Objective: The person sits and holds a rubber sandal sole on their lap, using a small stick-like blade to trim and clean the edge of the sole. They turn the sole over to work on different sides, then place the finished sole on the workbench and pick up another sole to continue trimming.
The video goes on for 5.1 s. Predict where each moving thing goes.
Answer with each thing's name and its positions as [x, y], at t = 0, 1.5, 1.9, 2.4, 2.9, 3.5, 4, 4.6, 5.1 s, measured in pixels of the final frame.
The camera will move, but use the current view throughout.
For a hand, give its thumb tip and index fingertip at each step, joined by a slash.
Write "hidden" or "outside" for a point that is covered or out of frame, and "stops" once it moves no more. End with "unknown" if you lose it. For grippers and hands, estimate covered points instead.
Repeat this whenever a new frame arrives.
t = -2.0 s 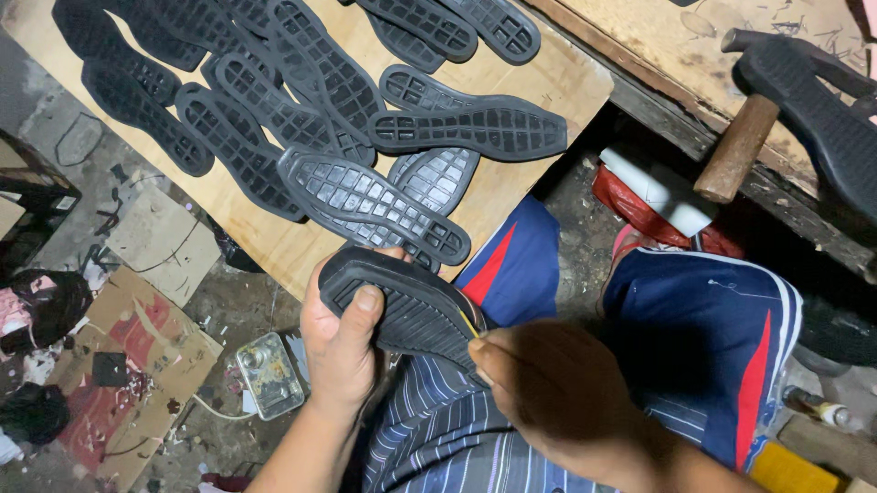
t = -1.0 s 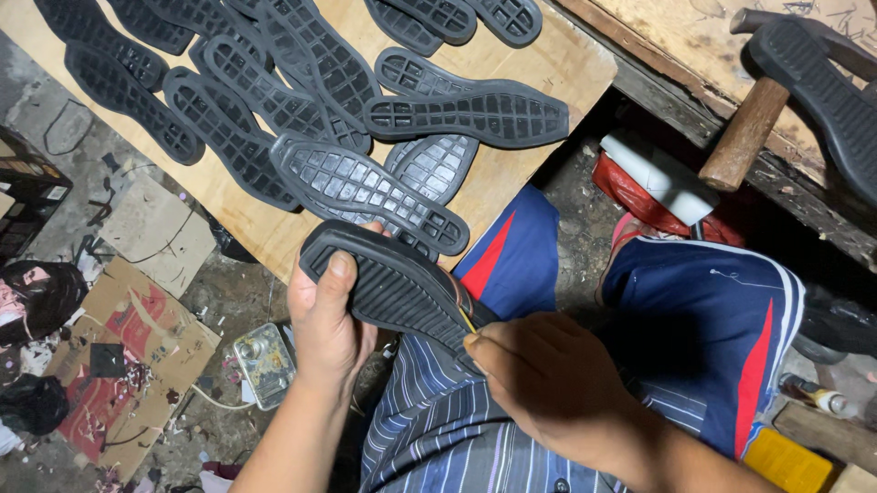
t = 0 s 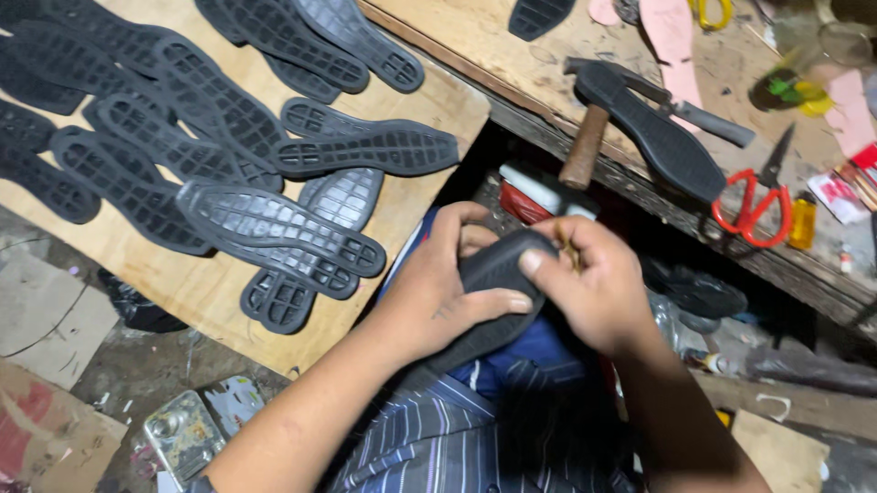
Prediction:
black ribbed rubber sole: [482, 318] [502, 306] [505, 317] [504, 318] [512, 316] [508, 314] [505, 313] [511, 318] [521, 323]
black shoe upper on last with pink insole: [491, 260] [495, 277] [496, 288] [498, 289] [504, 287] [499, 287] [495, 287] [503, 289] [513, 293]
thin yellow stick tool: [570, 253] [601, 282] [602, 293] [602, 301] [601, 306] [522, 318] [504, 317] [542, 306] [560, 311]
left hand: [522, 308]/[480, 212] [439, 336]/[439, 293] [442, 346]/[441, 313] [456, 344]/[455, 322] [509, 330]/[479, 265] [512, 330]/[483, 271] [504, 330]/[483, 270] [513, 329]/[483, 270] [508, 336]/[499, 283]
right hand: [534, 266]/[538, 243] [585, 286]/[578, 271] [589, 299]/[582, 276] [582, 305]/[581, 276] [577, 313]/[580, 284] [544, 339]/[539, 325] [518, 337]/[511, 322] [561, 329]/[555, 315] [577, 324]/[585, 293]

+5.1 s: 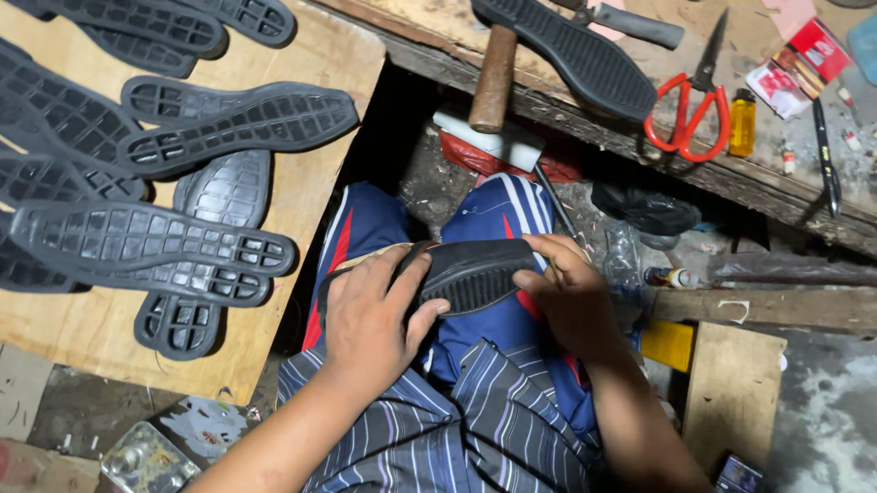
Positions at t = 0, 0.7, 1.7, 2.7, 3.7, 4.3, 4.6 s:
black ribbed rubber sole: [459, 289] [460, 282] [444, 250] [459, 291] [467, 290] [480, 284] [483, 284]
black shoe upper on last with pink insole: [445, 257] [468, 249] [429, 276] [469, 262] [473, 261] [489, 262] [491, 260]
thin yellow stick tool: [497, 269] [525, 271] [551, 266] [478, 283] hidden hidden [521, 282]
left hand: [443, 307]/[421, 253] [485, 291]/[466, 233] [489, 238]/[476, 240] [480, 294]/[461, 246] [488, 298]/[464, 252] [516, 297]/[486, 255] [516, 293]/[485, 256]
right hand: [521, 277]/[526, 241] [498, 317]/[507, 243] [524, 272]/[516, 232] [507, 305]/[498, 292] [540, 288]/[544, 260] [569, 280]/[552, 266] [556, 304]/[545, 295]

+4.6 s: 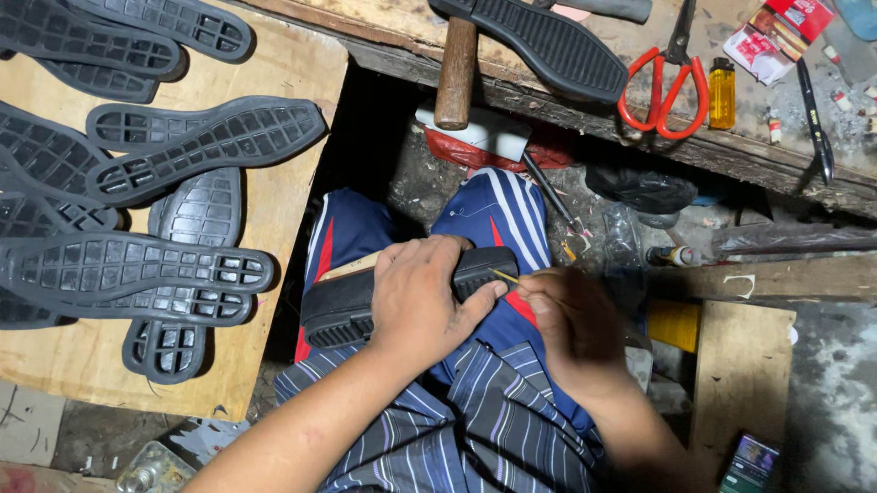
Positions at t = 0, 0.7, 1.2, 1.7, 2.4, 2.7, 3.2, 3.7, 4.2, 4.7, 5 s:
black ribbed rubber sole: [466, 282] [466, 283] [428, 298] [406, 311] [385, 300] [303, 271] [514, 235] [501, 266] [502, 251] stops
black shoe upper on last with pink insole: [473, 257] [471, 259] [433, 270] [411, 278] [383, 257] [323, 211] [269, 254] [249, 229] [182, 216] [262, 224] [297, 226]
thin yellow stick tool: [506, 277] [524, 270] [522, 290] [475, 300] [440, 289] [428, 286] [499, 262] [556, 243] [529, 245] [489, 248] [457, 250]
left hand: [500, 289]/[467, 253] [502, 289]/[464, 256] [468, 301]/[434, 260] [450, 310]/[411, 265] [408, 296]/[370, 251] [359, 260]/[312, 214] [239, 230]/[221, 188] [157, 191]/[176, 175] [39, 190]/[79, 154] [98, 189]/[121, 128] [195, 198]/[200, 134]
right hand: [543, 296]/[531, 288] [546, 290]/[538, 282] [551, 329]/[548, 315] [503, 350]/[498, 330] [512, 310]/[494, 288] [391, 308]/[398, 270] [566, 234]/[566, 211] [532, 249]/[548, 223] [475, 286]/[463, 272] [446, 298]/[396, 250] [450, 280]/[375, 210]

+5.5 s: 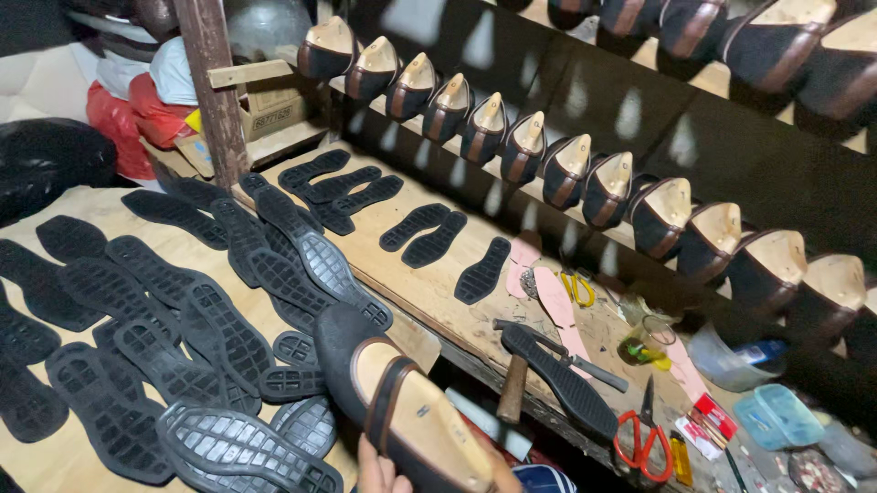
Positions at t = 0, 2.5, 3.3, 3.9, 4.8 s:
black ribbed rubber sole: outside outside outside outside [480, 329]
right hand: [465, 453]/[446, 413] [451, 416]/[478, 392] outside/[448, 474] outside [501, 362]/[492, 339]

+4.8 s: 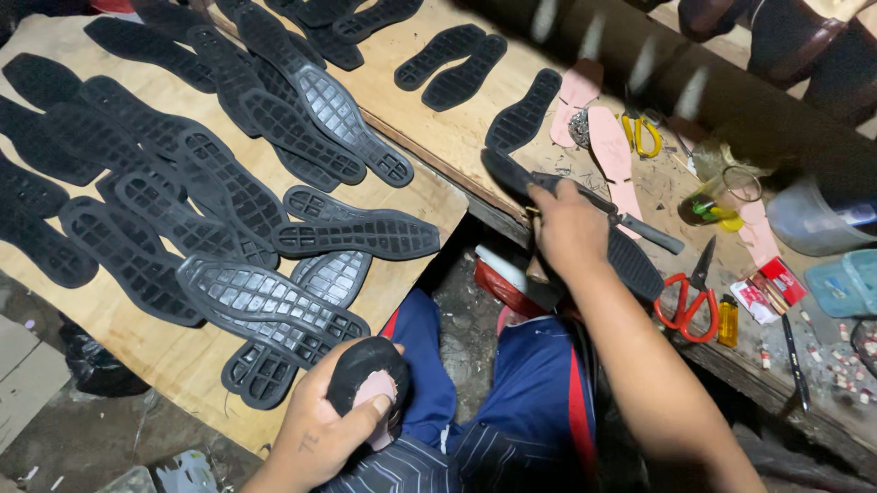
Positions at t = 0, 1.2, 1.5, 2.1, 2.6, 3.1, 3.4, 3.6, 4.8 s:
black ribbed rubber sole: [518, 181] [519, 205] stops
black ribbed rubber sole: [623, 257] [570, 265] [542, 276] [476, 316] [357, 369] [352, 369] [348, 360] [330, 331] [370, 334]
black shoe upper on last with pink insole: [370, 388] [361, 365] [363, 363] [361, 350] [345, 389] [343, 392] [349, 386] [343, 359] [369, 350]
thin yellow stick tool: [532, 211] [638, 273] [605, 286] hidden hidden hidden hidden [436, 354] hidden
left hand: [377, 404]/[382, 351] [359, 357]/[355, 311] [359, 353]/[355, 309] [328, 299]/[352, 270] [292, 297]/[337, 264] [298, 312]/[342, 275] [346, 310]/[337, 271] [321, 275]/[318, 255] [369, 265]/[368, 250]
right hand: [540, 218]/[532, 192] [590, 264]/[590, 239] [564, 276]/[557, 257] [529, 315]/[510, 295] [417, 370]/[413, 318] [412, 376]/[414, 332] [400, 367]/[403, 322] [405, 380]/[412, 333] [449, 382]/[413, 373]

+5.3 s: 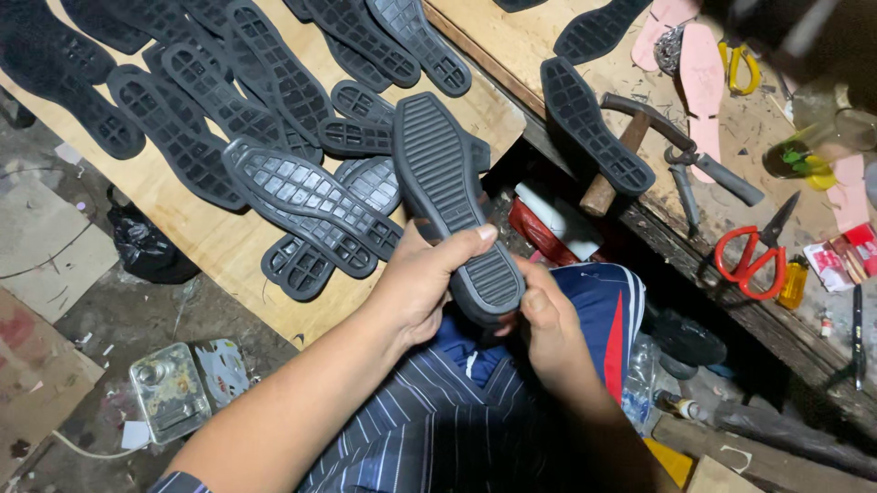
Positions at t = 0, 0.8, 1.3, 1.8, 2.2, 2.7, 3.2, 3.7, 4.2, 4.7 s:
black ribbed rubber sole: [455, 205] [445, 210] [504, 266] [513, 298] [503, 318] [420, 210] [441, 199] [442, 202] [431, 204] [434, 213]
black shoe upper on last with pink insole: [418, 219] [484, 215] [464, 284] [513, 248] [500, 271] [464, 204] [474, 199] [478, 206] [463, 202] [465, 207]
thin yellow stick tool: hidden [523, 366] [552, 365] [582, 363] [608, 362] [554, 347] hidden hidden hidden hidden
left hand: [485, 235]/[477, 210] [476, 262]/[487, 214] [514, 341]/[496, 242] [491, 367]/[491, 244] [479, 383]/[489, 261] [474, 291]/[474, 223] [424, 220]/[460, 192] [466, 235]/[456, 194] [472, 243]/[453, 199] [472, 251]/[457, 207]
right hand: [524, 294]/[499, 257] [473, 352]/[510, 295] [550, 270]/[564, 226] [555, 301]/[580, 251] [545, 317]/[578, 273] [491, 354]/[537, 261] [491, 331]/[533, 256] [498, 325]/[528, 254] [480, 329]/[524, 260] [481, 330]/[522, 266]

